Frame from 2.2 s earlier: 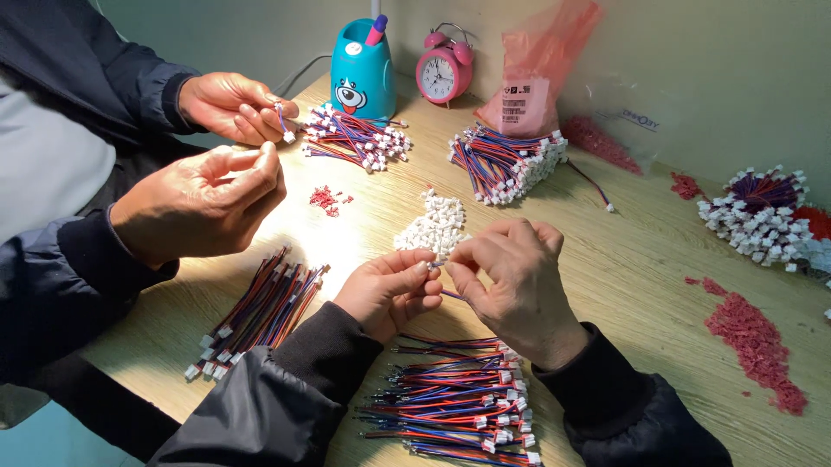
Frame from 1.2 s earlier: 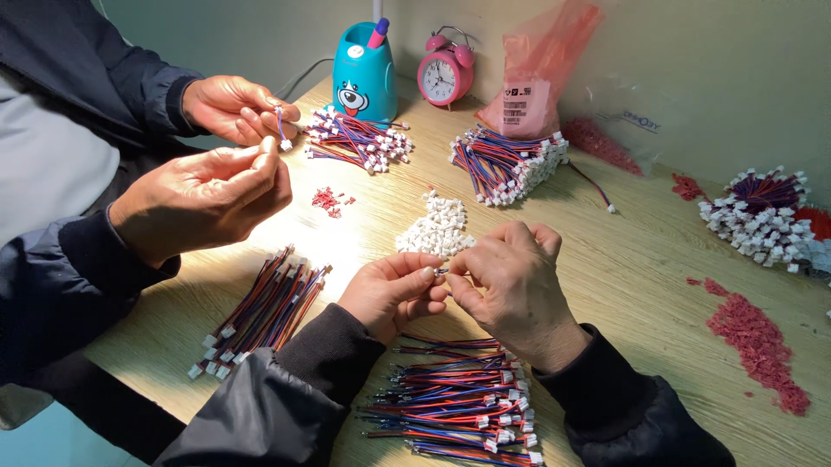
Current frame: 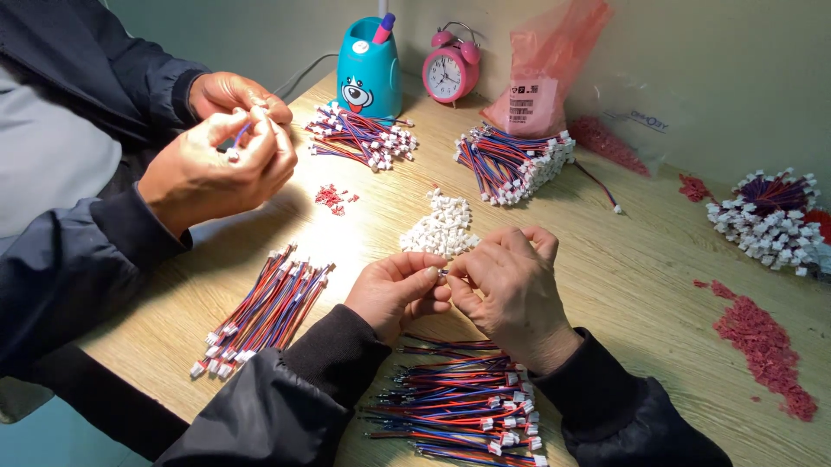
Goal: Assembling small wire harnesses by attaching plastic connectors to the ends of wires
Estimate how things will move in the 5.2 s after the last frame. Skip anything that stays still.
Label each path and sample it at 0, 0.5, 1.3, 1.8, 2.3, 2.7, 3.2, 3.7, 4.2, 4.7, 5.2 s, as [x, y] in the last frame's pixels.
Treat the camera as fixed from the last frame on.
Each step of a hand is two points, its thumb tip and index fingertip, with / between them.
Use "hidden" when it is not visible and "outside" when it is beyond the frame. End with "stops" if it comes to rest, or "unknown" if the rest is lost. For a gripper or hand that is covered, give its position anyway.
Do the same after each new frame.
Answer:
red and blue wire harness: [447, 272] [443, 272] [473, 272] [447, 281] [494, 253] [461, 268] stops
red and blue wire harness: [454, 342] [454, 342] [454, 342] [454, 342] [454, 342] [454, 342] [472, 340] [519, 305] [515, 296] [492, 282] [460, 294]
left hand: [437, 271]/[442, 264] [435, 272]/[440, 263] [417, 274]/[422, 259] [401, 282]/[406, 269] [404, 280]/[409, 272] [406, 284]/[413, 275] [432, 305]/[434, 293] [436, 341]/[445, 326] [497, 295]/[503, 285] [438, 286]/[439, 287] [452, 294]/[455, 296]
right hand: [449, 270]/[462, 283] [441, 276]/[449, 282] [508, 237]/[508, 236] [493, 311]/[504, 303] [542, 280]/[540, 277] [513, 287]/[511, 284] [525, 348]/[530, 331] [571, 301]/[567, 298] [507, 307]/[506, 295] [537, 292]/[539, 278] [464, 296]/[461, 302]

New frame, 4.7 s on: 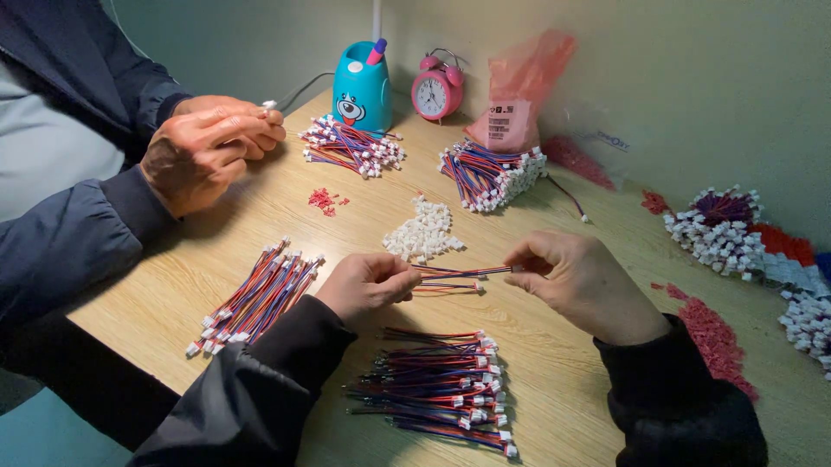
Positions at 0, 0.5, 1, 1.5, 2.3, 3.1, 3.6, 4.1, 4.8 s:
red and blue wire harness: [465, 272] [437, 285] [437, 282] [434, 277] [462, 257] [497, 239] [441, 272] [434, 282] [437, 284]
small white plastic connector: hidden hidden hidden hidden hidden hidden [417, 266] [423, 281] [426, 284]
left hand: [418, 280]/[419, 282] [431, 287]/[434, 289] [427, 282]/[426, 280] [423, 281]/[423, 284] [397, 243]/[392, 232] [455, 246]/[455, 240] [415, 270]/[416, 263] [421, 275]/[428, 277] [422, 284]/[430, 278]
right hand: [504, 282]/[505, 269] [440, 286]/[437, 292] [447, 282]/[452, 294] [450, 280]/[447, 291] [467, 265]/[466, 270] [498, 242]/[500, 250] [457, 280]/[456, 282] [446, 289]/[446, 293] [448, 287]/[449, 297]

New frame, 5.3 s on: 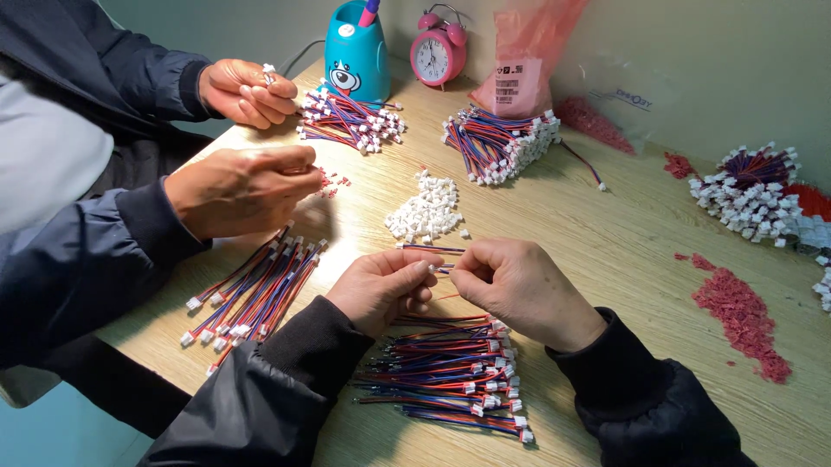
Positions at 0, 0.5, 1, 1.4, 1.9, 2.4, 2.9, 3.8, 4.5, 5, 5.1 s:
right hand: [452, 278]/[461, 286] [457, 280]/[468, 288] [452, 276]/[460, 287] [449, 270]/[447, 275] [449, 271]/[451, 277] [452, 277]/[445, 278] [447, 273]/[450, 275] [440, 272]/[446, 273] [447, 267]/[448, 266] [451, 270]/[452, 274] [451, 273]/[450, 275]

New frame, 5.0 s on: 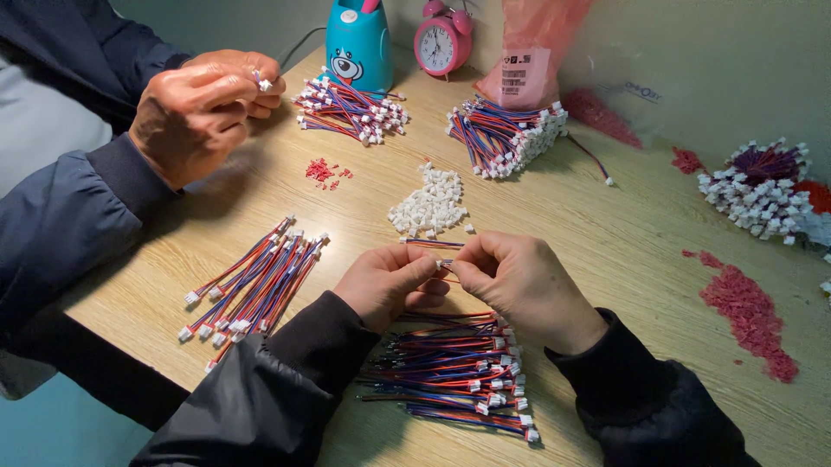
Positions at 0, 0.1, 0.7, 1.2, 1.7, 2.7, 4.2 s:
small white plastic connector: [439, 263] [440, 264] [440, 261] [440, 263] [428, 247] [428, 250] [437, 255]
left hand: [434, 261]/[436, 263] [436, 262]/[438, 265] [438, 258]/[439, 263] [437, 260]/[440, 264] [425, 243]/[428, 254] [425, 245]/[430, 256] [435, 254]/[436, 255]
right hand: [457, 266]/[457, 270] [457, 269]/[456, 271] [450, 266]/[454, 268] [448, 264]/[445, 267] [440, 268]/[444, 262] [437, 257]/[443, 261] [449, 258]/[454, 258]

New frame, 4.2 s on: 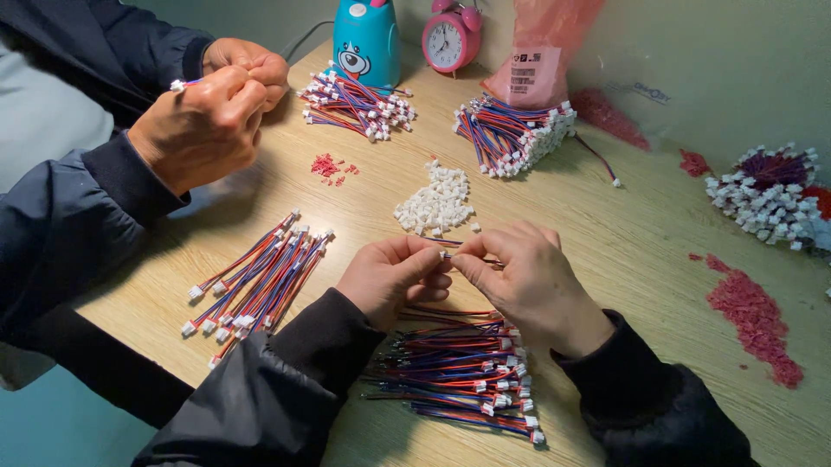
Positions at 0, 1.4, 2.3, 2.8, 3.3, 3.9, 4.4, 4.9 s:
red and blue wire harness: [470, 258] [452, 253] stops
red and blue wire harness: [452, 311] [445, 311] [468, 274] [455, 261] [455, 255] [453, 253] [451, 256] [482, 241]
small white plastic connector: [444, 254] [401, 252] hidden hidden hidden hidden hidden hidden
left hand: [442, 253]/[442, 254] [398, 231]/[398, 217] [460, 273]/[463, 271] [441, 266]/[444, 265] [438, 260]/[445, 251] [444, 261]/[445, 259] [437, 261]/[443, 259] [451, 218]/[457, 215]
right hand: [457, 258]/[462, 258] [470, 299]/[479, 294] [474, 276]/[473, 278] [460, 263]/[458, 253] [472, 254]/[463, 258] [467, 256]/[461, 251] [464, 259]/[458, 272] [485, 244]/[485, 248]

